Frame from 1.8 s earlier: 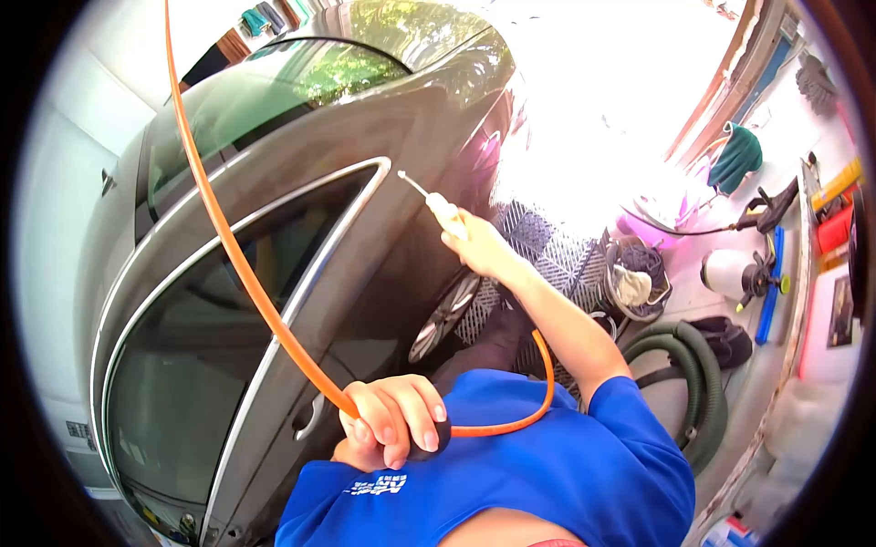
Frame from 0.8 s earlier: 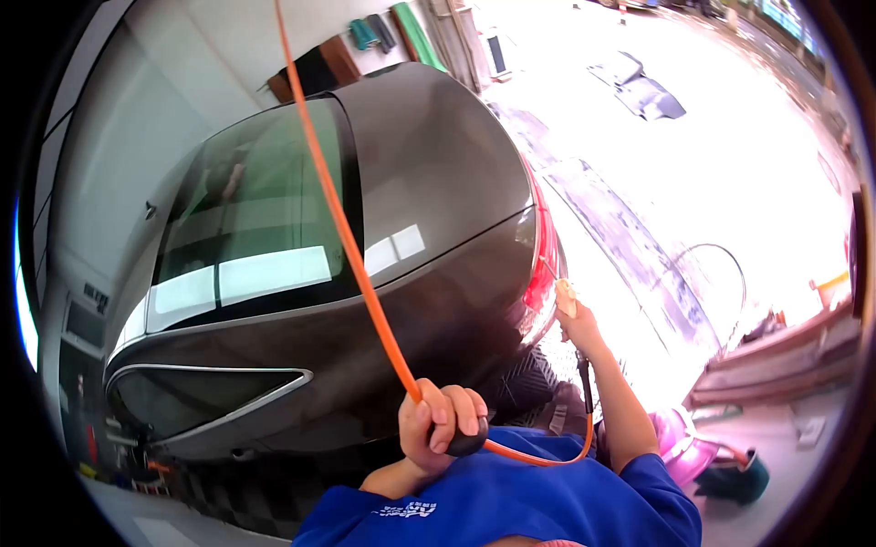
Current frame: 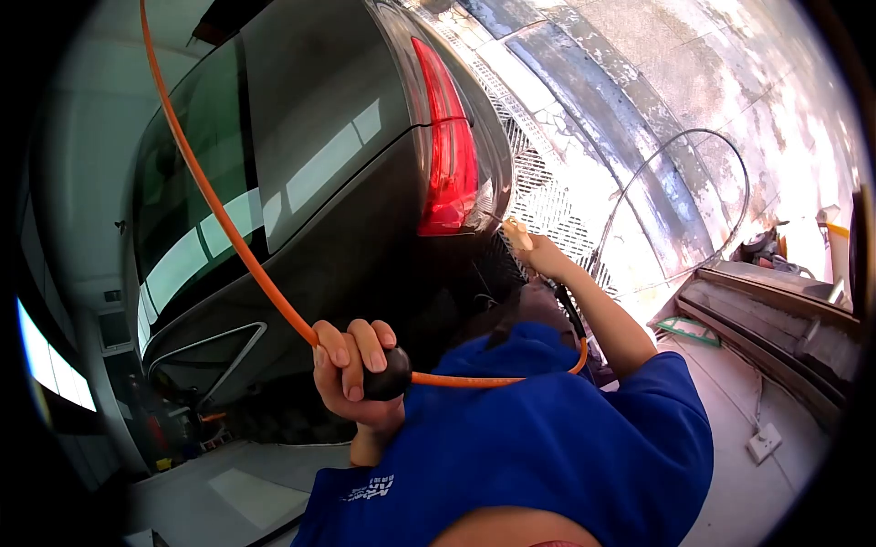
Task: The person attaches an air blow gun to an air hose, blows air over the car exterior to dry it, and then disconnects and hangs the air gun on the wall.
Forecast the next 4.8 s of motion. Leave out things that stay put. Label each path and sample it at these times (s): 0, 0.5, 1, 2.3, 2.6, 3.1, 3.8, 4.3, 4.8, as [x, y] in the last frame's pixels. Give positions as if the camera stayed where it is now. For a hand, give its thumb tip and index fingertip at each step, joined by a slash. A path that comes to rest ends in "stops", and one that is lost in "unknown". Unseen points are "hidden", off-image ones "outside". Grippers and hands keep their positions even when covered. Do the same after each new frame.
pale orange air blow gun: [517, 235] [517, 183] [482, 136] [491, 88] [498, 77] [546, 163] outside outside [460, 23]
orange air hose with black ball stopper: [294, 319] [301, 295] [334, 206] outside outside outside outside outside outside
left hand: [319, 341]/[339, 361] [332, 328]/[352, 348] [371, 241]/[395, 261] outside outside outside outside outside outside
right hand: [514, 250]/[518, 249] [512, 202]/[511, 200] [484, 155]/[486, 150] [504, 91]/[498, 93] [508, 83]/[495, 84] [548, 157]/[546, 160] outside outside [473, 18]/[470, 26]

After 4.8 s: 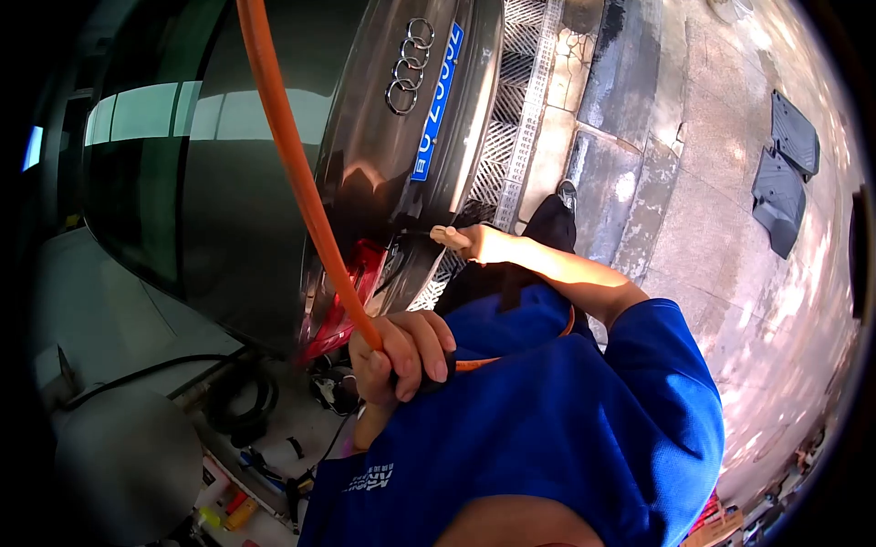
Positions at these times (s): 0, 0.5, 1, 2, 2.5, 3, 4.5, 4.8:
pale orange air blow gun: [450, 238] [472, 197] [494, 114] outside outside outside outside outside
orange air hose with black ball stopper: [349, 301] [404, 217] [478, 98] outside outside hidden hidden hidden
left hand: [368, 353]/[400, 373] [478, 278]/[510, 306] [594, 170]/[615, 223] outside unknown
right hand: [463, 255]/[454, 251] [480, 210]/[464, 211] [490, 128]/[475, 126] outside outside outside outside outside

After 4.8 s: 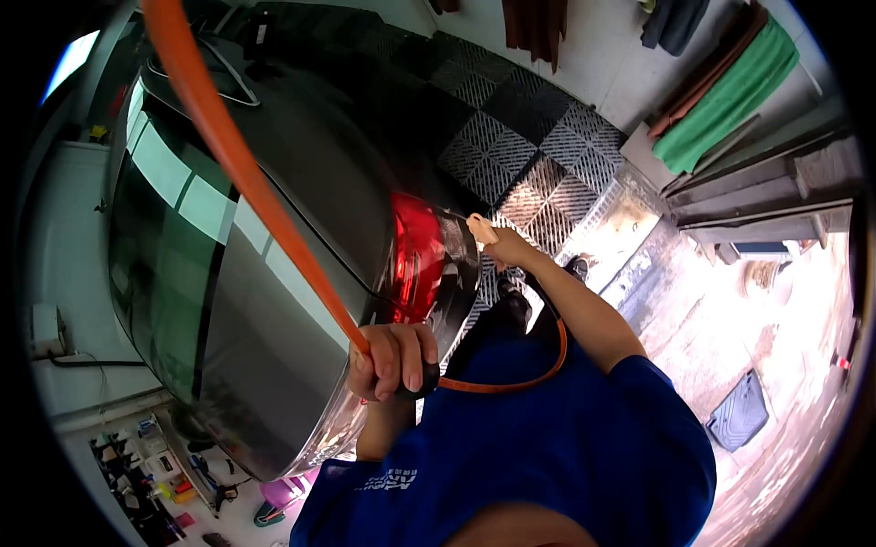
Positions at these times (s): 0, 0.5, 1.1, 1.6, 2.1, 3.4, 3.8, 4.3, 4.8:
pale orange air blow gun: [482, 230] [615, 169] [736, 71] [664, 3] outside hidden hidden hidden hidden
orange air hose with black ball stopper: [335, 308] outside hidden hidden hidden hidden hidden hidden hidden
left hand: [352, 353]/[377, 376] outside outside/[721, 9] unknown
right hand: [487, 249]/[486, 249] [605, 180]/[594, 190] [773, 104]/[739, 87] outside outside unknown

